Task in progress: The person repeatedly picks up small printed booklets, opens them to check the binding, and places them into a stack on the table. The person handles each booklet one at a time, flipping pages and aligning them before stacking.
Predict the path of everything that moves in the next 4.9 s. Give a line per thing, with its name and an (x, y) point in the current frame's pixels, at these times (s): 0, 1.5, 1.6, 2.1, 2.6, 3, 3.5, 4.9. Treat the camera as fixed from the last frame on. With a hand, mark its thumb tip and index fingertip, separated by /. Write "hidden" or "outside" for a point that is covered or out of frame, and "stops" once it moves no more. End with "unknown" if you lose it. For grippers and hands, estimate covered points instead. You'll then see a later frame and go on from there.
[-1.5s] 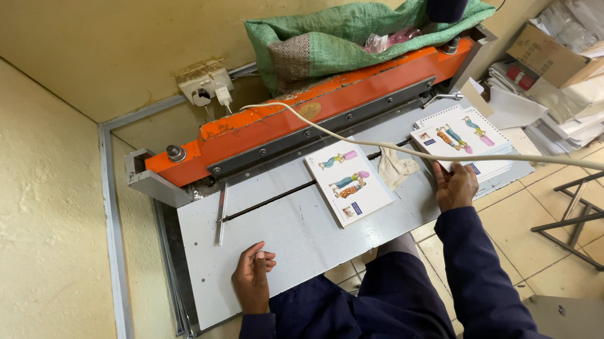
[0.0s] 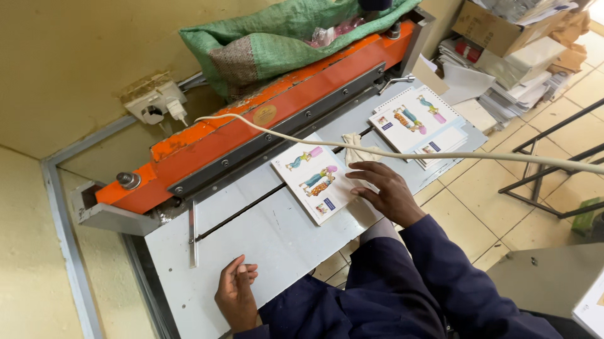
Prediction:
illustrated white booklet: (315, 179) (312, 178) (311, 177) (310, 177) (309, 176) (310, 177) (307, 177) (267, 271)
left hand: (242, 266)/(243, 258) (332, 204)/(327, 198) (329, 202)/(325, 198) (325, 202)/(323, 198) (324, 203)/(322, 196) (323, 204)/(321, 197) (323, 203)/(320, 196) (244, 288)/(247, 277)
right hand: (353, 190)/(347, 175) (337, 200)/(339, 197) (337, 191)/(336, 185) (346, 205)/(344, 194) (352, 188)/(360, 186) (347, 203)/(344, 192) (344, 185)/(345, 185) (281, 265)/(279, 255)

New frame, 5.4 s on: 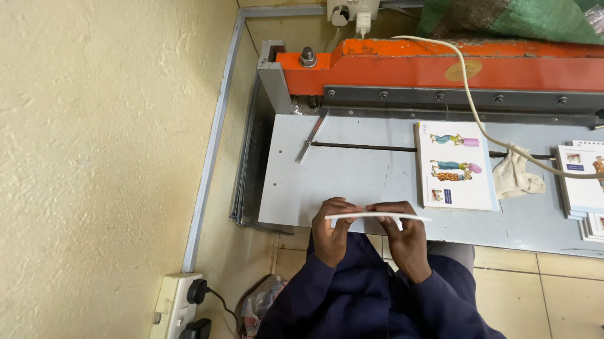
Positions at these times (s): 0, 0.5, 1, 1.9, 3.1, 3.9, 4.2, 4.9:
illustrated white booklet: (376, 218) (377, 220) (363, 177) (357, 142) (357, 135) (361, 134) (360, 135) (392, 173)
left hand: (352, 211)/(352, 209) (360, 211)/(354, 212) (352, 182)/(347, 167) (330, 162)/(330, 160) (330, 155)/(324, 142) (331, 156)/(325, 141) (332, 156)/(325, 140) (351, 207)/(337, 187)
right hand: (379, 213)/(377, 210) (381, 217)/(379, 215) (390, 210)/(385, 201) (379, 165)/(376, 161) (380, 157)/(388, 142) (382, 156)/(389, 142) (380, 157)/(389, 142) (411, 221)/(413, 194)

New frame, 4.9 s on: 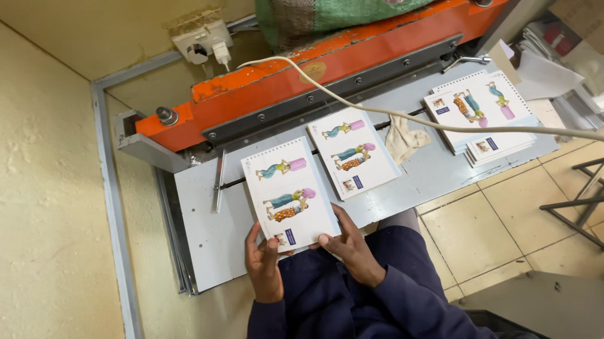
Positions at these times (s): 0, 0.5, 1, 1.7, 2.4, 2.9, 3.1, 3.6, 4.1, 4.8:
illustrated white booklet: (290, 196) (411, 152) (499, 107) (488, 109) (480, 111) stops
left hand: (273, 241)/(259, 223) (342, 230)/(342, 213) (287, 211)/(293, 204) (286, 212)/(293, 204) (300, 207)/(306, 201) (371, 192)/(359, 175) (369, 192)/(356, 179) (357, 171)/(352, 172) (361, 177)/(353, 174) (365, 182)/(354, 174)
right hand: (320, 236)/(320, 203) (441, 189)/(451, 206) (528, 126)/(536, 123) (517, 131)/(516, 125) (429, 166)/(434, 147) (380, 184)/(377, 176) (381, 183)/(377, 175) (384, 181)/(386, 167) (380, 185)/(377, 173) (382, 166)/(385, 167)

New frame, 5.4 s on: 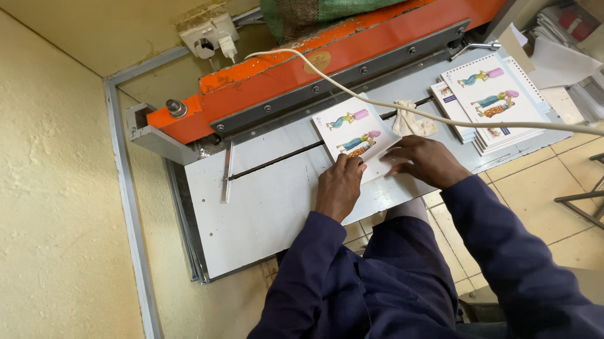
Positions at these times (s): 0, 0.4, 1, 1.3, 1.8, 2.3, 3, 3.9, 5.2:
illustrated white booklet: (355, 137) (355, 137) (356, 138) (355, 138) (356, 138) (354, 158) (297, 219) (302, 224) (268, 161)
left hand: (365, 164)/(359, 162) (371, 173)/(360, 163) (366, 168)/(357, 164) (366, 169)/(357, 164) (363, 170)/(358, 164) (313, 178)/(299, 169) (266, 234)/(265, 217) (278, 230)/(279, 232) (251, 194)/(247, 188)
right hand: (388, 171)/(385, 158) (389, 159)/(392, 157) (387, 176)/(387, 162) (390, 169)/(387, 162) (426, 134)/(411, 145) (391, 174)/(385, 157) (305, 219)/(300, 207) (314, 218)/(314, 214) (299, 171)/(294, 171)

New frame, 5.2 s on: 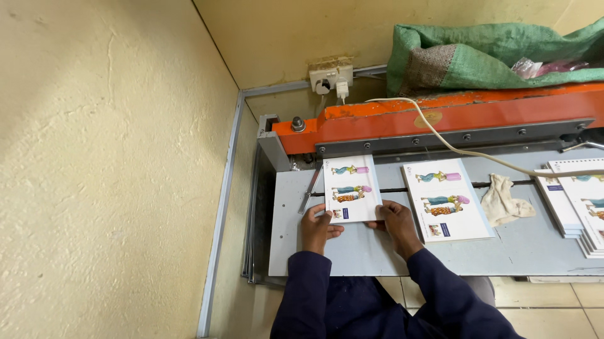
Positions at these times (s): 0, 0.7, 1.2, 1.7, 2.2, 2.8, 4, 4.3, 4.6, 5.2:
illustrated white booklet: (352, 188) (353, 185) (353, 184) (352, 185) (358, 211) (469, 203) outside stops
left hand: (329, 212)/(324, 206) (328, 206)/(324, 198) (329, 206)/(324, 197) (329, 206)/(323, 197) (340, 236)/(331, 221) (359, 233)/(360, 220) (363, 235)/(369, 229) (395, 232)/(401, 226) (463, 241)/(453, 219) (453, 222)/(448, 219)
right hand: (379, 207)/(373, 205) (378, 201)/(373, 201) (377, 200)/(372, 200) (377, 201)/(372, 201) (391, 227)/(383, 225) (496, 232)/(494, 224) (585, 226)/(592, 221) (473, 235)/(469, 214) (467, 238)/(468, 230) (483, 214)/(482, 207)

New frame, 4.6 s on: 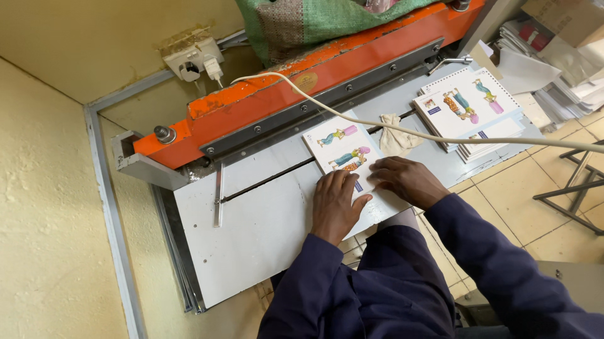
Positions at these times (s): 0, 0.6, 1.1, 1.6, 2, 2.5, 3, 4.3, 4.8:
illustrated white booklet: (348, 154) (346, 154) (345, 154) (345, 154) (344, 153) (343, 153) (343, 153) (295, 231) (299, 240)
left hand: (371, 196)/(357, 177) (358, 180)/(354, 177) (357, 181)/(354, 180) (365, 189)/(354, 176) (354, 180)/(353, 176) (356, 182)/(352, 176) (358, 185)/(352, 177) (265, 257)/(272, 252) (267, 257)/(273, 252)
right hand: (374, 189)/(374, 180) (379, 164)/(378, 156) (378, 187)/(374, 181) (375, 174)/(378, 174) (375, 189)/(373, 176) (376, 175)/(375, 175) (381, 169)/(379, 171) (309, 233)/(306, 229) (304, 239)/(303, 235)

